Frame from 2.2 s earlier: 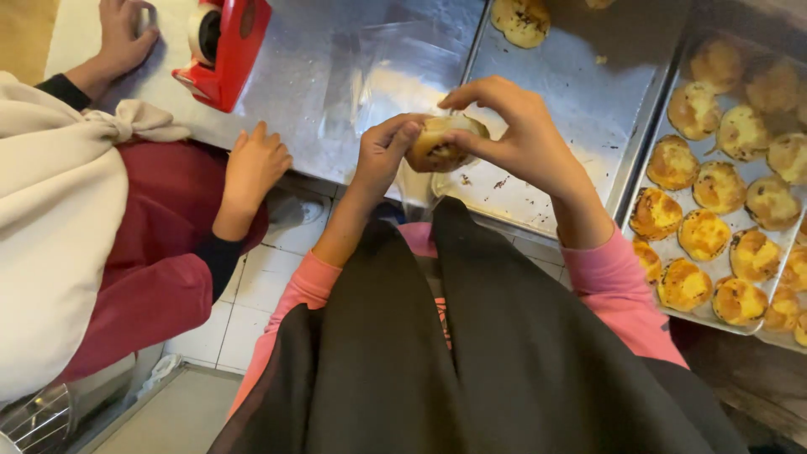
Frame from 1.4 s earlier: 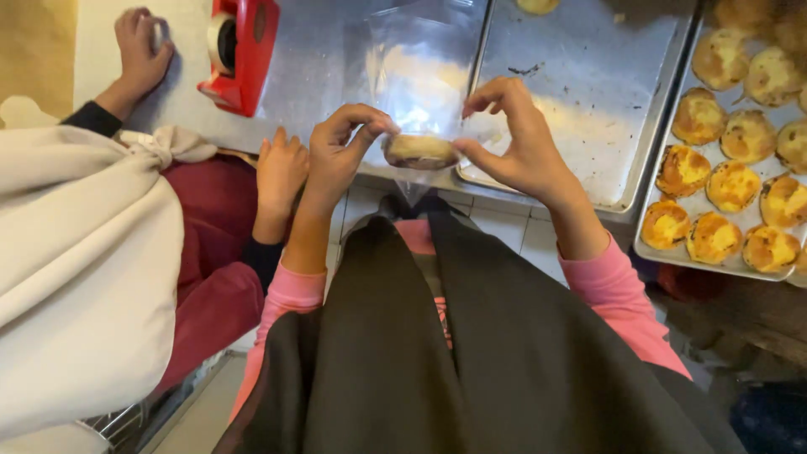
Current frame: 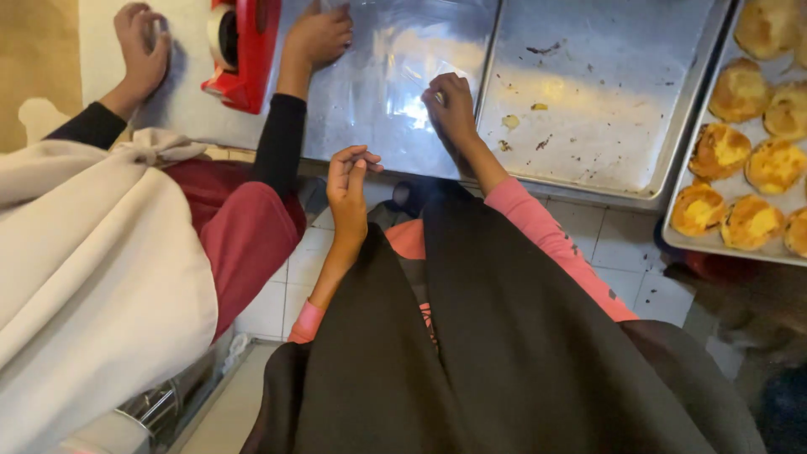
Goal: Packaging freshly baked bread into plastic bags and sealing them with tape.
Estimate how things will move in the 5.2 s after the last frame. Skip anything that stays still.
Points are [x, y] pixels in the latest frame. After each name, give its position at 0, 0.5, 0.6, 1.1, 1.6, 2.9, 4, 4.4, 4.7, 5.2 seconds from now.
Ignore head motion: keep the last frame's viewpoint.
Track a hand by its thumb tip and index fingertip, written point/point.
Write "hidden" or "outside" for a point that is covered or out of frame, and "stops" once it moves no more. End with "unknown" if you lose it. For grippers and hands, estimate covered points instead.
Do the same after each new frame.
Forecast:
clear plastic bag: [416, 95] [503, 128] [539, 144] [628, 190] [713, 234] [684, 262] [691, 180] [703, 191] [682, 185] [678, 185]
left hand: [361, 163]/[361, 149] [430, 153]/[430, 147] [457, 155]/[455, 152] [615, 215]/[620, 201] [678, 244]/[711, 215] [709, 244]/[768, 236] [720, 229]/[762, 203] [733, 247]/[778, 222] [678, 190]/[619, 127] [639, 159]/[635, 127]
right hand: [427, 96]/[433, 92] [517, 134]/[521, 127] [548, 153]/[556, 139] [639, 211]/[652, 196] [756, 238]/[765, 219] [669, 247]/[663, 242] [714, 172]/[660, 148] [722, 176]/[692, 128] [632, 204]/[663, 149] [656, 198]/[647, 166]

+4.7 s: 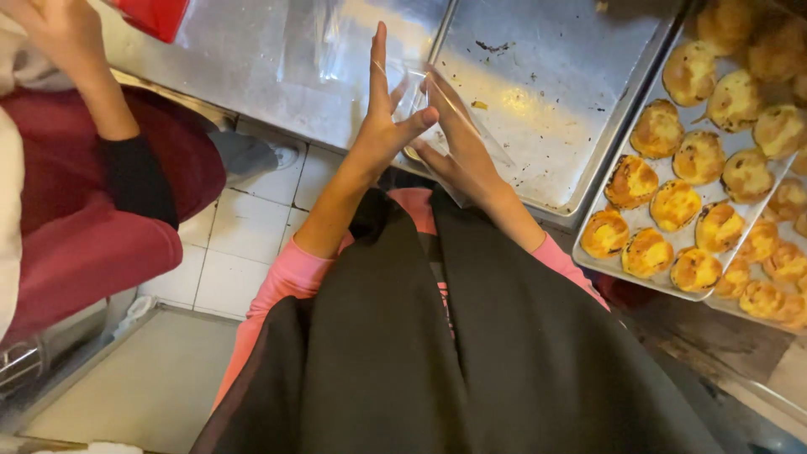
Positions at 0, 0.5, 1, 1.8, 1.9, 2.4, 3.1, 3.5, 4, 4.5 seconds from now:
round bun with chocolate sprinkles: hidden hidden outside outside outside [555, 1] [476, 38] [361, 64] [324, 68] [247, 87]
clear plastic bag: [451, 120] [463, 129] [455, 114] [365, 54] [366, 53] [348, 49] [362, 68] [359, 74] [326, 76] [257, 83]
left hand: [430, 118]/[375, 36] [421, 89]/[422, 53] [417, 74]/[415, 37] [313, 27]/outside [319, 26]/[339, 1] [325, 24]/outside [312, 53]/[347, 27] [311, 67]/[338, 39] [285, 93]/[272, 64] [198, 134]/[183, 124]
right hand: [415, 140]/[435, 76] [446, 141]/[419, 94] [441, 119]/[429, 67] outside outside [579, 7]/outside [471, 39]/outside [361, 49]/outside [350, 46]/[362, 13] [256, 36]/[230, 16]

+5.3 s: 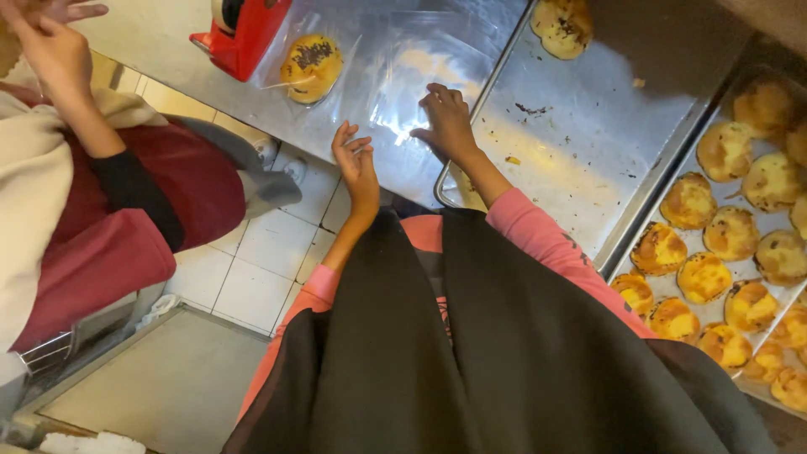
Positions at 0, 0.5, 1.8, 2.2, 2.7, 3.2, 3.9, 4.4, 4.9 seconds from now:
round bun with chocolate sprinkles: [562, 25] [562, 25] [562, 25] [562, 25] [562, 25] [562, 25] [562, 25] [562, 25] [581, 25]
clear plastic bag: [410, 101] [422, 100] [467, 145] [470, 150] [531, 172] [539, 181] [523, 141] [475, 79] [437, 84]
left hand: [365, 149]/[343, 125] [421, 139]/[408, 120] [457, 127]/[477, 121] [476, 119]/[482, 86] [530, 207]/[559, 185] [527, 171]/[512, 94] [510, 108]/[513, 85] [453, 57]/[442, 37] [405, 58]/[414, 48]
right hand: [416, 125]/[422, 109] [432, 101]/[436, 102] [480, 152]/[481, 137] [476, 174]/[473, 152] [598, 149]/[556, 105] [492, 171]/[515, 132] [513, 163]/[523, 124] [519, 144]/[508, 112] [598, 32]/[622, 23]

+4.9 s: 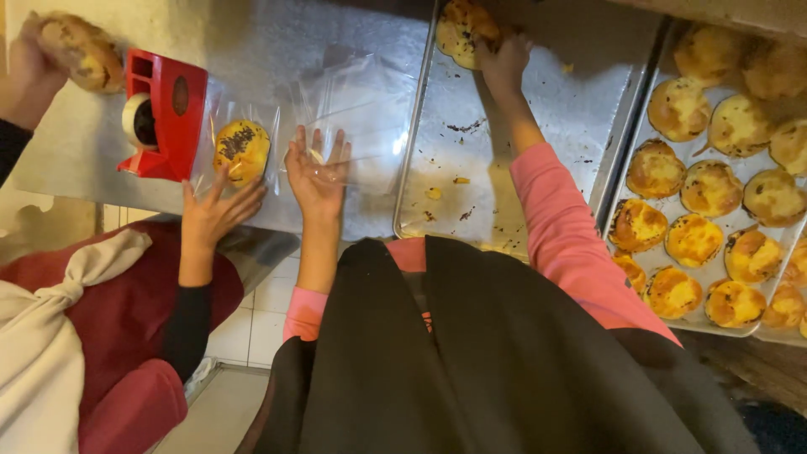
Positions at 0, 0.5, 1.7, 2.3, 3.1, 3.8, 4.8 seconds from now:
round bun with chocolate sprinkles: [467, 33] [484, 95] [391, 185] [324, 179] [198, 171] [203, 154] [193, 189]
clear plastic bag: [334, 151] [346, 157] [347, 195] [304, 206] [189, 171] [191, 156] [194, 180]
left hand: [289, 145]/[300, 126] [309, 133]/[329, 114] [323, 155]/[346, 131] [278, 190]/[302, 158] [230, 181]/[185, 186] [276, 174]/[259, 155] [346, 177]/[344, 162]
right hand: [479, 41]/[499, 25] [502, 97]/[526, 63] [396, 188]/[388, 148] [332, 159]/[357, 78] [346, 169]/[345, 153] [346, 149]/[342, 145] [395, 135]/[400, 135]

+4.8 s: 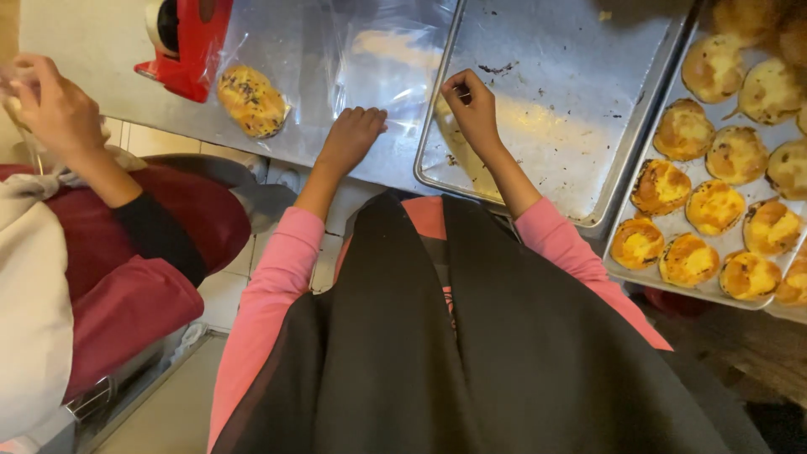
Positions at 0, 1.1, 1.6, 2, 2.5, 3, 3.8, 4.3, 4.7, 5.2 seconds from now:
clear plastic bag: [391, 95] [399, 94] [400, 100] [402, 86] [395, 74] [424, 90] [438, 118] [489, 120] [482, 128] [373, 53]
left hand: [385, 131]/[385, 115] [392, 122]/[372, 121] [389, 109]/[397, 107] [409, 118]/[418, 97] [434, 134]/[448, 110] [450, 147]/[468, 133] [486, 174]/[495, 172] [448, 162]/[399, 102] [430, 93]/[427, 55] [324, 44]/[315, 32]
right hand: [443, 90]/[447, 90] [408, 136]/[406, 121] [409, 123]/[412, 116] [419, 110]/[403, 100] [459, 89]/[411, 84] [462, 93]/[416, 77] [467, 104]/[419, 90] [443, 140]/[475, 75] [446, 154]/[443, 100] [474, 79]/[469, 49]

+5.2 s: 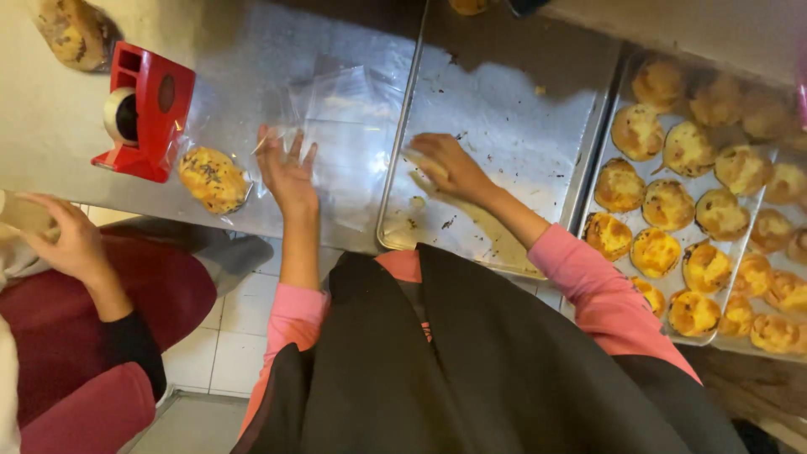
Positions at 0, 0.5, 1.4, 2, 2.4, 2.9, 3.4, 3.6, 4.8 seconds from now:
round bun with chocolate sprinkles: [468, 5] [456, 13] [410, 181] [301, 176] [276, 174] [211, 122] [147, 70] stops
clear plastic bag: [322, 158] [332, 158] [336, 180] [310, 181] [284, 180] [222, 127] [158, 72] stops
metal baking tray full of buns: [681, 195] [681, 195] [681, 195] [681, 195] [681, 195] [681, 195] [681, 195] [586, 192] [489, 198]
left hand: [278, 147]/[271, 134] [284, 152]/[304, 135] [297, 166]/[322, 148] [291, 192]/[307, 165] [249, 209]/[260, 181] [264, 215]/[267, 198] [357, 202]/[348, 176] [334, 199]/[317, 168] [338, 228]/[333, 190]
right hand: [423, 167]/[415, 143] [459, 11]/outside [428, 180]/[435, 137] [328, 194]/[334, 150] [277, 140]/[288, 138] [314, 66]/[313, 60] [511, 241]/[518, 243] [542, 288]/[548, 291] [435, 331]/[443, 313]

